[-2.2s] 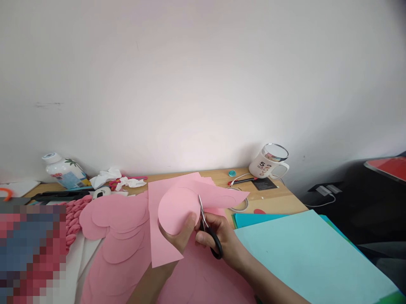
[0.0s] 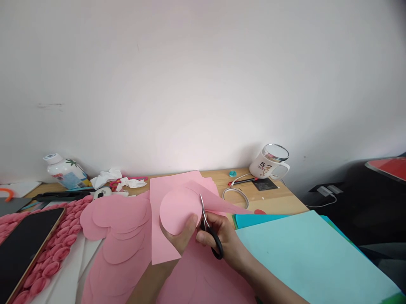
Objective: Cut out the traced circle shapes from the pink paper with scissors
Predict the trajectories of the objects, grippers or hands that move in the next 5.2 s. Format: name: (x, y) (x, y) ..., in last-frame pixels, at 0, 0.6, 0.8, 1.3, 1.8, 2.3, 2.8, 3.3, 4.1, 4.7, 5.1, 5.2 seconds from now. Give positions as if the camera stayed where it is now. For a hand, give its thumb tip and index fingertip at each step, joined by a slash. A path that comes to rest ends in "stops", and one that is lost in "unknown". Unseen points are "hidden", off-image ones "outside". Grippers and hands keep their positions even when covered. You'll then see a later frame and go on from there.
left hand: (193, 212)/(191, 211) (192, 210)/(192, 210) (192, 209)/(190, 210) (188, 207)/(185, 205) (193, 211)/(185, 201) (193, 210)/(189, 202) (192, 211)/(190, 208) (190, 210)/(184, 199) (195, 212)/(190, 199) (194, 211)/(195, 211) (193, 211)/(193, 216) (192, 211)/(191, 212)

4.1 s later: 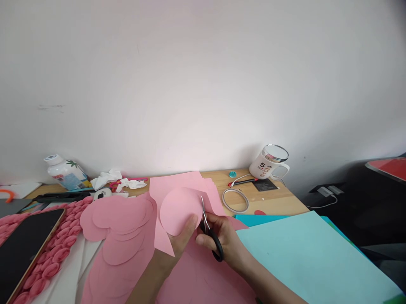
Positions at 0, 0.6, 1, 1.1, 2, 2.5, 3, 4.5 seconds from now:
pink sheet with traced circles: (197, 198) (196, 198) (196, 198) (196, 198) (203, 205) (204, 205) (204, 205) (208, 206)
left hand: (195, 213)/(190, 200) (194, 212)/(194, 211) (193, 212)/(193, 217) (192, 212)/(191, 213) (196, 215)/(194, 208) (197, 215)/(195, 204) (197, 215)/(198, 220) (197, 214)/(199, 209)

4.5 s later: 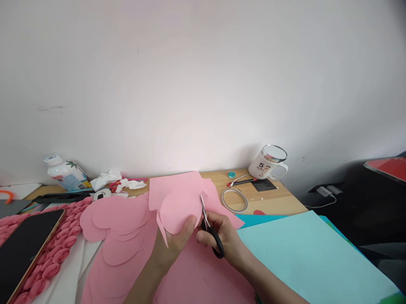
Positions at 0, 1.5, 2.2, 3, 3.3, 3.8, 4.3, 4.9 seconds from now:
black-handled scissors: (208, 226) (208, 226) (208, 225) (211, 222) (227, 210) (222, 210) (232, 208) (224, 230)
pink paper circle: (181, 211) (180, 209) (180, 208) (181, 206) (185, 211) (110, 210) (113, 221) (113, 221)
pink sheet with traced circles: (207, 206) (208, 206) (209, 206) (208, 207) (203, 207) (189, 213) (182, 207) (171, 184)
left hand: (196, 213)/(198, 209) (191, 213)/(190, 205) (191, 214)/(190, 207) (192, 211)/(192, 206) (197, 216)/(193, 207) (133, 202)/(150, 202) (185, 208)/(182, 211) (168, 203)/(170, 208)
right hand: (195, 238)/(202, 235) (194, 239)/(199, 231) (194, 233)/(201, 234) (198, 226)/(206, 235) (216, 202)/(217, 199) (209, 203)/(218, 208) (220, 201)/(226, 207) (208, 224)/(212, 220)

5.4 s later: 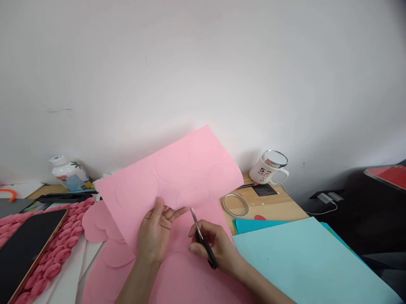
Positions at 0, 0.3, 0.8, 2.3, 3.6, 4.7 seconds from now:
black-handled scissors: (202, 239) (209, 230) (204, 236) (209, 229) stops
pink sheet with traced circles: (170, 184) (182, 187) (170, 185) (171, 204) stops
left hand: (164, 196)/(166, 210) (168, 198)/(165, 213) (178, 204)/(176, 205) (196, 218)/(176, 240) (201, 222)/(191, 243) (200, 221)/(197, 237)
right hand: (186, 253)/(191, 241) (195, 232)/(199, 225) (190, 254)/(194, 239) (195, 240)/(203, 227) (197, 234)/(206, 226) (197, 233)/(205, 227)

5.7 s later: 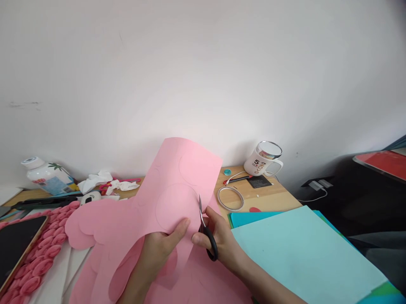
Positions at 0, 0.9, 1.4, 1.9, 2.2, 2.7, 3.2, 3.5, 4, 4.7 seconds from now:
left hand: (186, 217)/(178, 209) (186, 220)/(181, 218) (185, 217)/(179, 205) (185, 219)/(179, 205) (183, 215)/(177, 201) (182, 217)/(180, 204) (178, 213)/(177, 202) (181, 215)/(178, 205) stops
right hand: (189, 241)/(201, 226) (188, 238)/(201, 228) (189, 245)/(194, 216) (190, 246)/(191, 209) (187, 245)/(192, 215) (186, 244)/(198, 221) (186, 244)/(196, 220) (190, 252)/(194, 219) (194, 248)/(191, 215) (189, 250)/(197, 226)

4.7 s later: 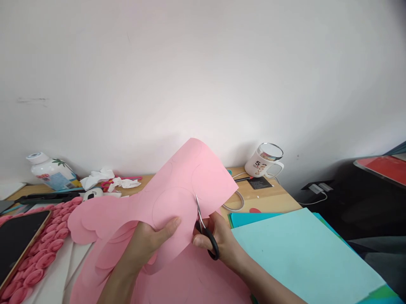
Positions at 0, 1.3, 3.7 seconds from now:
left hand: (181, 213)/(177, 202) (180, 218)/(179, 213) (178, 208)/(177, 201)
right hand: (191, 246)/(198, 224) (189, 252)/(196, 232) (192, 225)/(191, 226)

